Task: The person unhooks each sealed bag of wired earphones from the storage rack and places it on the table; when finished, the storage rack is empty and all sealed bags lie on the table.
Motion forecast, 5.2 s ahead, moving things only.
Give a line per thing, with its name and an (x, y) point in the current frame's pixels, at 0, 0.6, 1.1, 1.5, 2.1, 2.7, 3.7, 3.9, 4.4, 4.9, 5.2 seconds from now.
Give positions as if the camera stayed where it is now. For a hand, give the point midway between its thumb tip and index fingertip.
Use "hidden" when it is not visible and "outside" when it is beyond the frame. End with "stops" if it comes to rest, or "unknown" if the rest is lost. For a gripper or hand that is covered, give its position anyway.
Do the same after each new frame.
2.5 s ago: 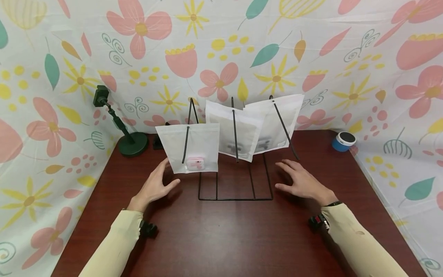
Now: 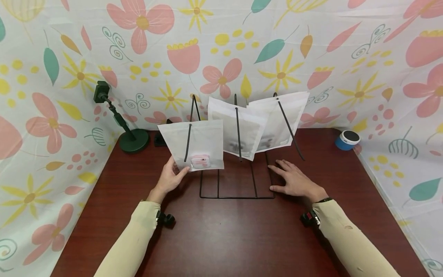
white sealed bag with pink earphones: (194, 145) (194, 146) (193, 150) (192, 153) (191, 157) (191, 163) (190, 171) (190, 173) (189, 175) stops
left hand: (194, 163) (195, 166) (194, 167) (193, 170) (191, 174) (191, 177) (189, 185) (189, 186) (189, 188) stops

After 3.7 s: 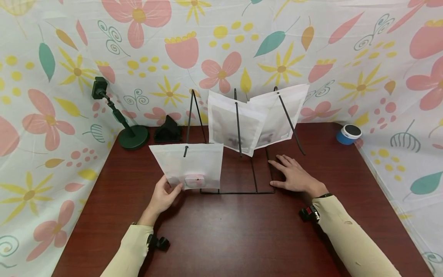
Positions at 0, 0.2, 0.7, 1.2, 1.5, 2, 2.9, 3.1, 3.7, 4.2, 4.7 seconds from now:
white sealed bag with pink earphones: (190, 167) (190, 169) (189, 171) (188, 173) (188, 173) (188, 175) (185, 183) (181, 185) (173, 185) (170, 183) (170, 178)
left hand: (189, 181) (189, 182) (189, 185) (189, 187) (190, 188) (190, 190) (186, 194) (183, 195) (175, 197) (172, 197) (168, 193)

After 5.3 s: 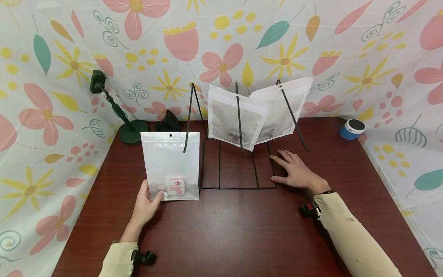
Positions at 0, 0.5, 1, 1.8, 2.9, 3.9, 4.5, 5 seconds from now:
left hand: (167, 186) (166, 185) (166, 185) (166, 186) (166, 186) (173, 176) (190, 159) (200, 149)

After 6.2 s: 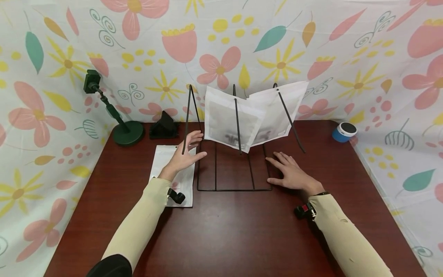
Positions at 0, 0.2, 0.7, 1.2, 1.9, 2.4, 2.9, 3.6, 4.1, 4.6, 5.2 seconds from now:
white sealed bag with black earphones: (233, 121) (233, 121) (233, 121) (233, 121) (233, 121) (235, 121) (233, 123) (233, 124) (233, 127) (233, 129) (233, 134)
left hand: (210, 142) (212, 140) (217, 137) (220, 133) (225, 131) (227, 132) (229, 140) (227, 143) (228, 147) (227, 148) (228, 152)

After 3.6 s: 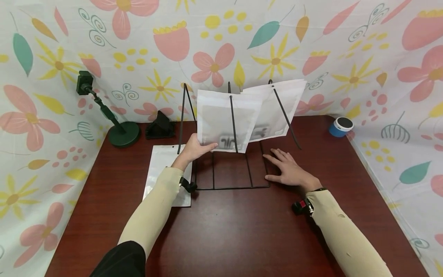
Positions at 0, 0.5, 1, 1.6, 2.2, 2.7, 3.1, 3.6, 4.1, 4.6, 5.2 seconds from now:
white sealed bag with black earphones: (228, 122) (229, 126) (229, 127) (229, 132) (229, 136) (231, 141) (231, 144) (231, 147) (232, 152) (232, 154) (232, 161)
left hand: (224, 142) (225, 146) (224, 146) (225, 150) (226, 156) (227, 160) (228, 163) (228, 167) (228, 172) (229, 175) (228, 181)

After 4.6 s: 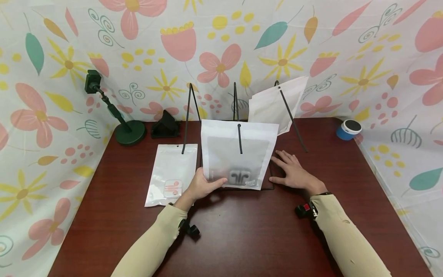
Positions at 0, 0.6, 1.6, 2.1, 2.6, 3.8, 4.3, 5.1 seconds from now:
white sealed bag with black earphones: (237, 155) (236, 162) (237, 170) (238, 174) (238, 177) (221, 182) (214, 188) (191, 188)
left hand: (233, 176) (232, 182) (234, 191) (233, 193) (233, 196) (218, 197) (212, 202) (195, 204)

